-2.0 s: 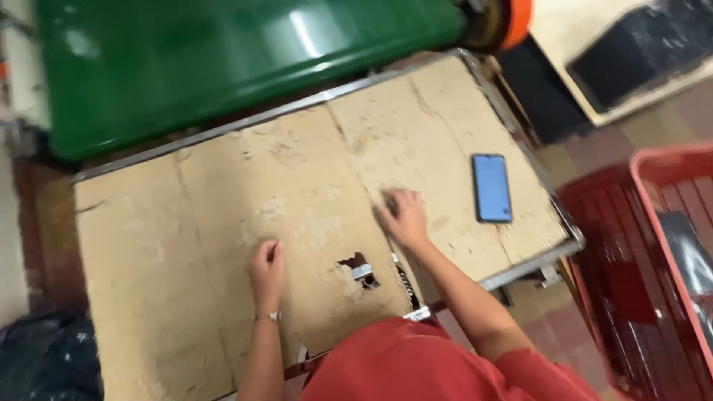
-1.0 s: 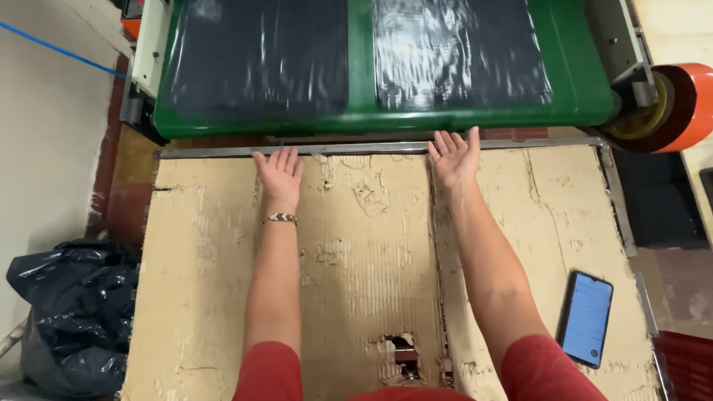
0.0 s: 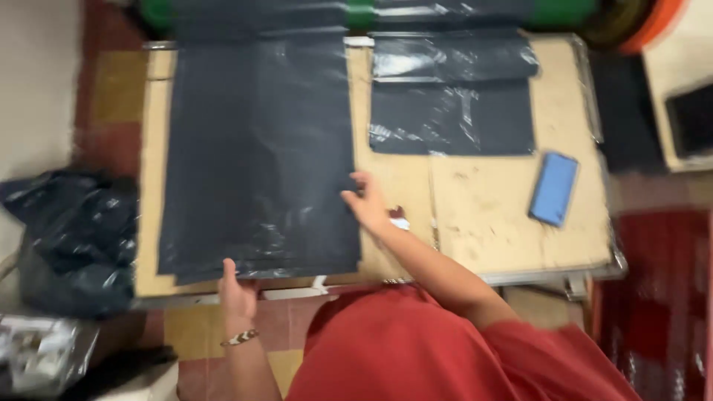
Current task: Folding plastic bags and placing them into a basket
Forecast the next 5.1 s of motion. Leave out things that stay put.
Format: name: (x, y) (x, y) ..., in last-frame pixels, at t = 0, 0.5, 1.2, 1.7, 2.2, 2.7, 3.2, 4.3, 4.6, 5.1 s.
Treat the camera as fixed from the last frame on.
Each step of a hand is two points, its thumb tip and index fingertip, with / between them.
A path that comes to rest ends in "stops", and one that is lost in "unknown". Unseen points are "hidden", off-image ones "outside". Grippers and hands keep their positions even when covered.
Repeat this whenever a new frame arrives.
black plastic bag: (262, 145) (267, 129) (264, 137) (245, 175) (184, 268) (273, 144) (268, 135) (268, 188) (278, 216) (320, 205)
left hand: (232, 256)/(240, 266) (240, 240)/(242, 239) (139, 273)/(165, 244) (135, 291)/(135, 286) outside/(40, 358) (192, 135)/(180, 131) (276, 133)/(265, 111) (230, 251)/(226, 236) (272, 297)/(260, 295) (266, 201)/(259, 201)
right hand: (345, 190)/(355, 173) (327, 194)/(342, 192) (340, 210)/(352, 201) (345, 238)/(342, 230) (398, 286)/(389, 275) (341, 93)/(352, 85) (323, 57)/(345, 42) (335, 237)/(322, 205) (263, 301)/(262, 277) (351, 231)/(337, 231)

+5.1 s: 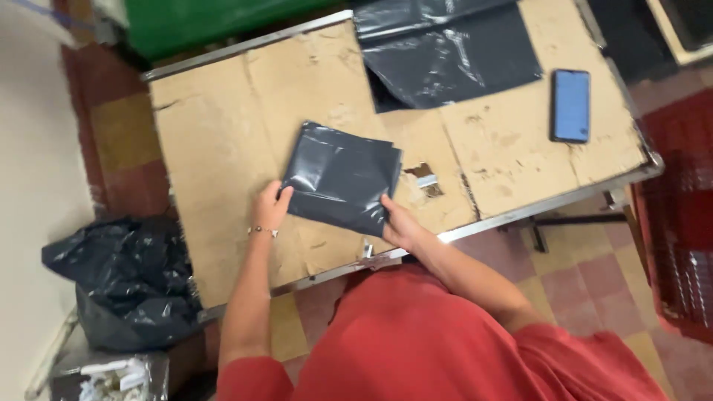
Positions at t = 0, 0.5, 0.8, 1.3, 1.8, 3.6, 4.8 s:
black plastic bag: (343, 178) (300, 198) (287, 194) stops
black plastic bag: (446, 50) (446, 50) (446, 50) (446, 50) (424, 24) (559, 145) (435, 111)
left hand: (291, 188)/(285, 190) (328, 145)/(317, 121) (423, 110)/(407, 77) (431, 104)/(410, 79) (433, 104)/(410, 79) (396, 242)/(395, 211) (392, 78)/(370, 58)
right hand: (379, 193)/(366, 197) (483, 80)/(498, 69) (490, 66)/(525, 37) (493, 57)/(525, 37) (492, 57)/(508, 42) outside (484, 25)/outside

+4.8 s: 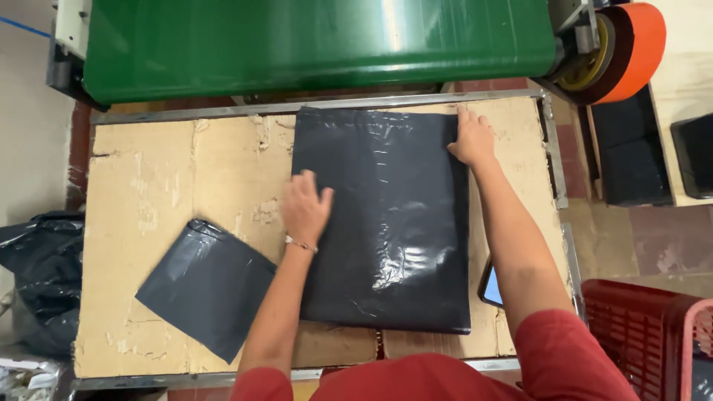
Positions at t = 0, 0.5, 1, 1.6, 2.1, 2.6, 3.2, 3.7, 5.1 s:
black plastic bag: (384, 217) (371, 229) (373, 228) (373, 218) (369, 232) (366, 269) (361, 277) (375, 309) (223, 287)
left hand: (329, 192)/(308, 171) (262, 187)/(307, 197) (299, 210)/(295, 201) (288, 219)/(289, 212) (284, 213)/(286, 210) (286, 210)/(288, 206) (305, 276)/(295, 262) (368, 383)/(363, 370) (163, 264)/(137, 261)
right hand: (450, 148)/(461, 107) (459, 233)/(457, 226) (468, 285)/(455, 287) (423, 146)/(432, 110) (416, 183)/(418, 164) (405, 333)/(407, 333) (353, 331)/(364, 305) (355, 369)/(356, 349) (256, 334)/(260, 335)

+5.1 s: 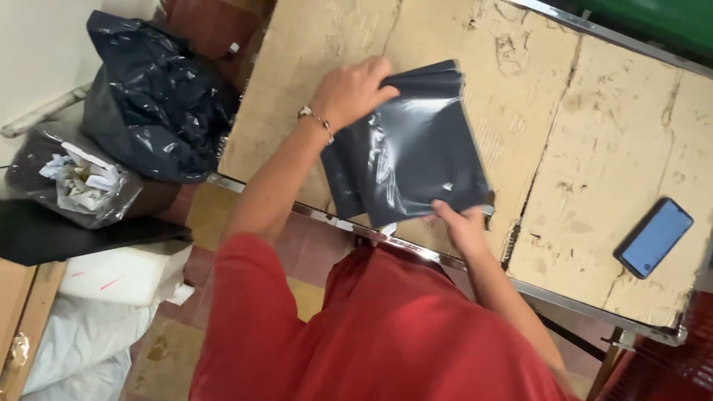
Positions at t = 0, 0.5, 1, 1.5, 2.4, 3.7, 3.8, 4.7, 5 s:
black plastic bag: (343, 178) (367, 157) (542, 213) outside hidden hidden hidden hidden hidden
black plastic bag: (423, 145) (381, 152) (532, 204) outside hidden hidden hidden hidden hidden
black plastic bag: hidden hidden hidden hidden outside (394, 53) (391, 53) (390, 80) (390, 83)
black plastic bag: hidden hidden hidden hidden outside (609, 90) stops
left hand: (398, 92)/(377, 77) (378, 105)/(366, 83) (579, 211)/(592, 189) (494, 89)/(489, 81) outside/(398, 7) (298, 124)/(276, 127) (297, 131)/(280, 132) (415, 118)/(415, 79) (411, 101)/(416, 83)
right hand: (435, 201)/(431, 206) (387, 191)/(388, 191) (519, 216)/(531, 200) outside (613, 89)/(604, 91) (466, 118)/(468, 119) (451, 148)/(455, 144) (469, 31)/(501, 33) (466, 27)/(474, 17)

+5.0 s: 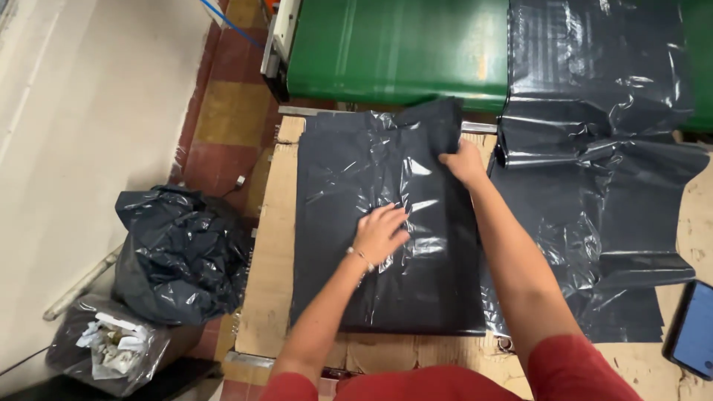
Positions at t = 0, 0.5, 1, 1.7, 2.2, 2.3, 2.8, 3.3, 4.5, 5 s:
black plastic bag: (385, 223) (391, 276) (392, 282) (400, 301) (425, 313) (412, 312) (362, 315) stops
black plastic bag: (590, 178) (590, 178) (590, 178) (590, 178) (590, 178) (590, 178) (609, 235) (603, 237) (649, 383) (630, 301)
left hand: (409, 235)/(409, 215) (300, 207)/(278, 201) (315, 305)/(323, 292) (338, 372)/(331, 373) (375, 296)/(369, 291) (362, 292)/(345, 295) (517, 300)/(509, 268) (496, 308)/(491, 283) outside/(492, 395) (549, 345)/(552, 318)
right hand: (441, 159)/(445, 147) (477, 302)/(470, 292) (479, 323)/(475, 301) (379, 363)/(370, 344) (454, 354)/(447, 352) (467, 363)/(454, 355) (689, 264)/outside (675, 286)/(677, 287) outside outside

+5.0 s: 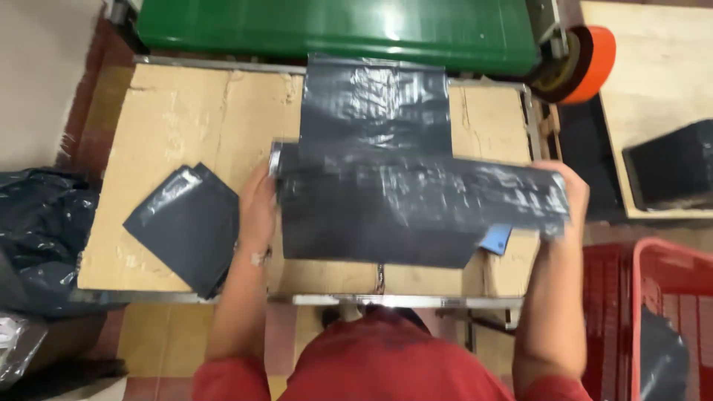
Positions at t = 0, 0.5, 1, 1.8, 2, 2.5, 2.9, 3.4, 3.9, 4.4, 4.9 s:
black plastic bag: (390, 173) (375, 165) (376, 154) (378, 197) (377, 197) (377, 199) (377, 199) (379, 205) (411, 215) (423, 221) (382, 236)
left hand: (271, 175)/(277, 157) (310, 137)/(297, 126) (388, 150)/(381, 129) (282, 152)/(298, 150) (306, 219)/(294, 183) (293, 227)/(298, 213) (290, 226)/(303, 212) (311, 245)/(308, 249) (373, 185)/(377, 200) (399, 198)/(389, 187) (237, 201)/(236, 189)
right hand: (518, 161)/(520, 156) (427, 114)/(446, 103) (429, 110)/(446, 99) (456, 216)/(449, 201) (460, 217)/(444, 208) (450, 241)/(447, 229) (461, 225)/(456, 216) (401, 253)/(395, 234) (433, 277)/(424, 272) (442, 258)/(436, 256) (413, 236)/(418, 230)

